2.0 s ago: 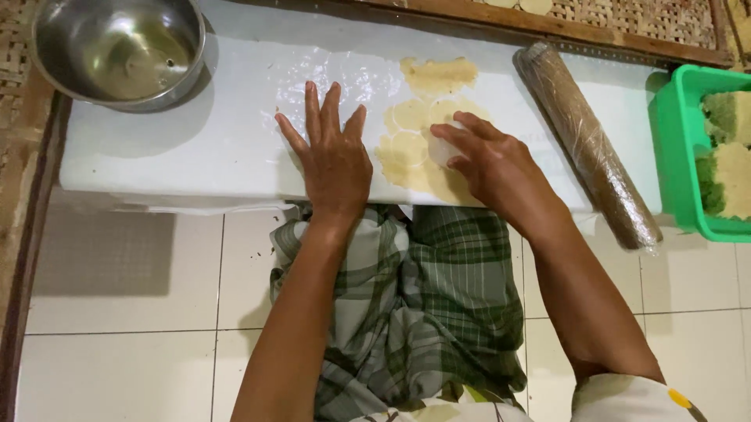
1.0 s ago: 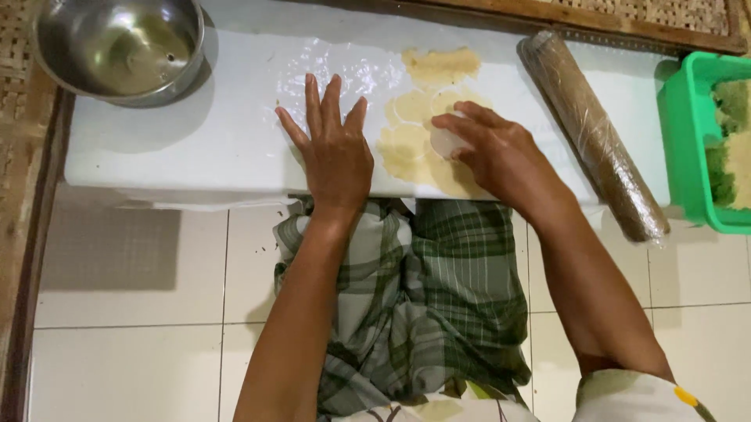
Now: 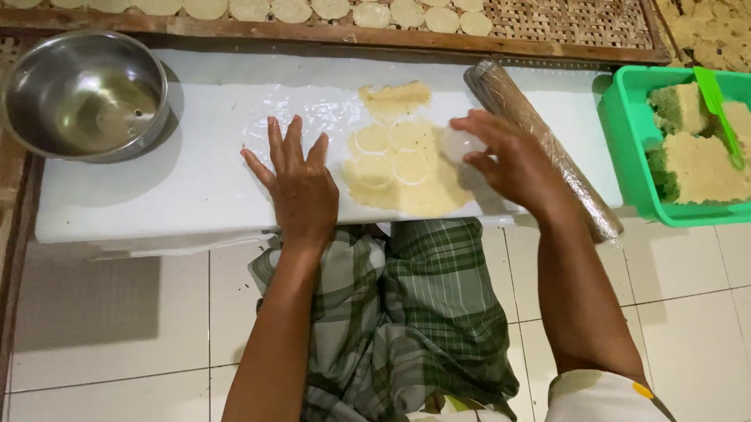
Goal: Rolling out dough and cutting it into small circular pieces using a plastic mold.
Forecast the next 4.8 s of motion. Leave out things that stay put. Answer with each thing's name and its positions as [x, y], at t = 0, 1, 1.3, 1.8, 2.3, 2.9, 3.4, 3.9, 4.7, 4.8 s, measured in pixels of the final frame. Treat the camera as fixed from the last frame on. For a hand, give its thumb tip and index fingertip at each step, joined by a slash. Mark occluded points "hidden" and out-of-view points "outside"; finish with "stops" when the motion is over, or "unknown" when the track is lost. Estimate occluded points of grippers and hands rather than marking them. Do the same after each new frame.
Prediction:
small translucent plastic mold: [462, 144] [437, 151] [438, 150] [436, 152] [457, 136] [465, 180] [450, 185] [451, 186] [479, 169] [466, 170]
left hand: [314, 165]/[323, 139] [317, 166]/[325, 143] [315, 164]/[324, 143] [314, 166]/[322, 144] [310, 167]/[322, 145] [315, 173]/[324, 146] [314, 172]/[324, 148] [315, 173]/[326, 149] [320, 173]/[333, 146] [321, 171]/[337, 147]
right hand: [467, 159]/[455, 124] [443, 166]/[424, 136] [445, 167]/[424, 138] [444, 168]/[424, 139] [468, 155]/[452, 123] [472, 196]/[459, 162] [457, 200]/[438, 169] [458, 202]/[441, 168] [487, 192]/[474, 156] [475, 194]/[461, 158]

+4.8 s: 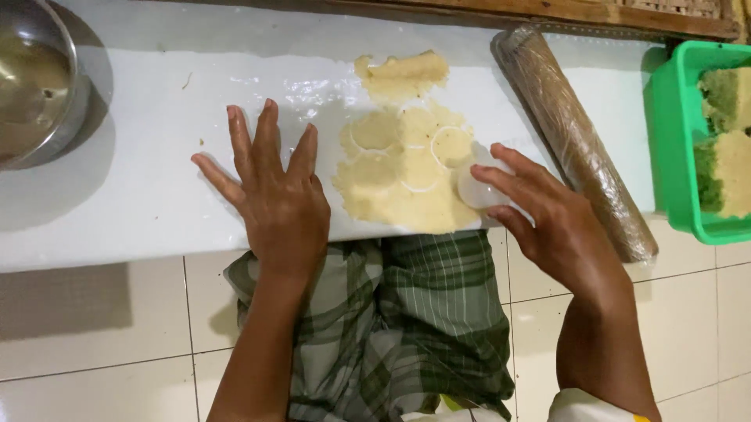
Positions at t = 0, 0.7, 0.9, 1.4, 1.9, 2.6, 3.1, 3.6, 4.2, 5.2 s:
small translucent plastic mold: [480, 185] [464, 183] [463, 182] [465, 187] [469, 188] [466, 197] [585, 178] [506, 215] [430, 221] [424, 217]
left hand: [293, 168]/[315, 138] [302, 178]/[321, 145] [305, 174]/[323, 143] [303, 173]/[321, 146] [308, 168]/[321, 140] [309, 168]/[320, 139] [312, 168]/[323, 139] [313, 165]/[320, 134] [305, 163]/[315, 136] [305, 159]/[315, 135]
right hand: [488, 215]/[477, 170] [472, 216]/[456, 170] [471, 216]/[454, 169] [473, 212]/[455, 166] [472, 214]/[458, 170] [471, 216]/[459, 172] [589, 204]/[611, 151] [510, 240]/[516, 188] [439, 248]/[420, 201] [435, 241]/[413, 199]

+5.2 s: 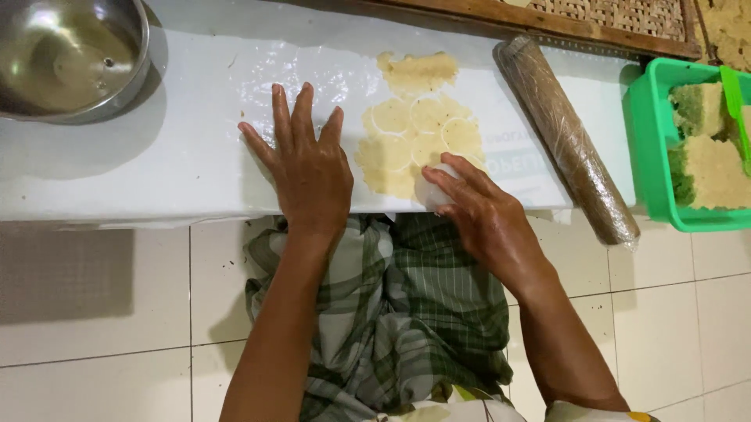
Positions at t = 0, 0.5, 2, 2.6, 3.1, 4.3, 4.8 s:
small translucent plastic mold: [435, 189] [438, 187] [554, 148] hidden hidden hidden hidden
left hand: [327, 138]/[337, 117] [330, 139]/[337, 113] [321, 142]/[335, 112] [318, 146]/[340, 109] [331, 153]/[356, 114] [360, 157]/[362, 166] [348, 161]/[363, 138]
right hand: [444, 212]/[427, 171] [444, 213]/[430, 172] [563, 160]/[548, 109] [570, 128]/[574, 91] [581, 148]/[592, 108] [553, 142]/[550, 108] [550, 145]/[553, 111]

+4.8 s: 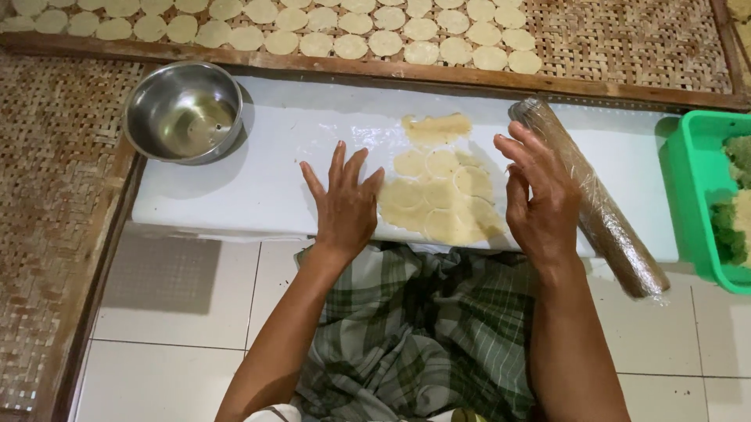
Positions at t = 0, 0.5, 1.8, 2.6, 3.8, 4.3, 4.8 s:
small yellow dough scrap: [381, 202] [388, 216] [397, 231] [441, 184] [472, 121] hidden hidden
left hand: [368, 193]/[379, 175] [382, 224]/[388, 206] [398, 236]/[401, 211] [448, 183]/[424, 118] [367, 153]/[370, 140] stops
right hand: [518, 168]/[500, 137] [518, 167]/[501, 138] [496, 176]/[486, 148] [456, 195]/[457, 176] [497, 117]/[474, 109] [448, 160]/[418, 117] [448, 152]/[416, 115]

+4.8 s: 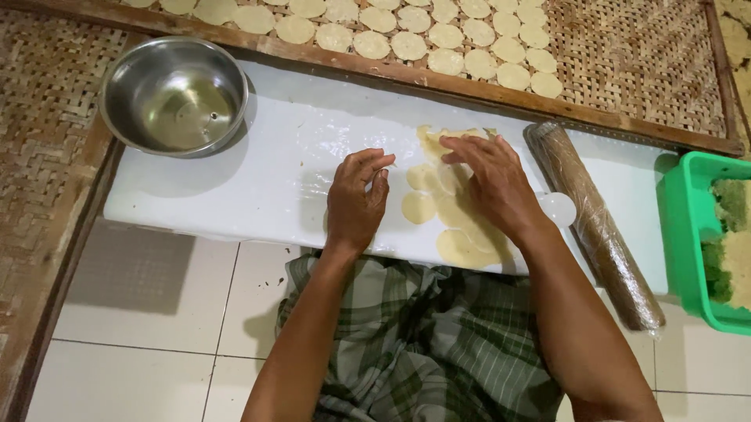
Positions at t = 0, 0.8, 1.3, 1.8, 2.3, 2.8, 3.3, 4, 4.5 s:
left hand: [385, 174]/[391, 159] [384, 176]/[392, 160] [372, 191]/[405, 156] [375, 188]/[404, 148] [376, 186]/[404, 154] stops
right hand: [467, 179]/[442, 138] [449, 177]/[429, 140] [443, 168]/[436, 124] [456, 167]/[456, 127] [449, 204]/[426, 168] [451, 203]/[425, 172] [460, 211]/[434, 192] [455, 210]/[429, 190] [460, 199]/[452, 189]

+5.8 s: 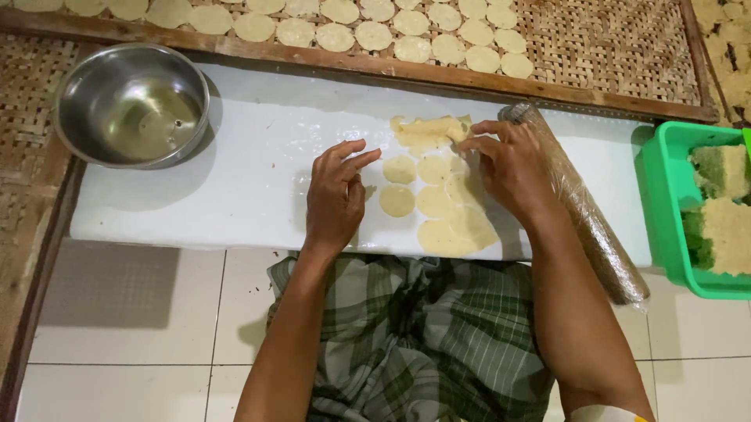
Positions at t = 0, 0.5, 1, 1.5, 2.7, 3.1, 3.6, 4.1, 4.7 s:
right hand: [488, 158]/[462, 147] [484, 178]/[459, 169] [485, 178]/[457, 172] [466, 172]/[467, 162] [434, 164]/[414, 128] [427, 164]/[409, 125] [542, 163]/[530, 103] [517, 199]/[488, 147] [518, 218]/[484, 171]

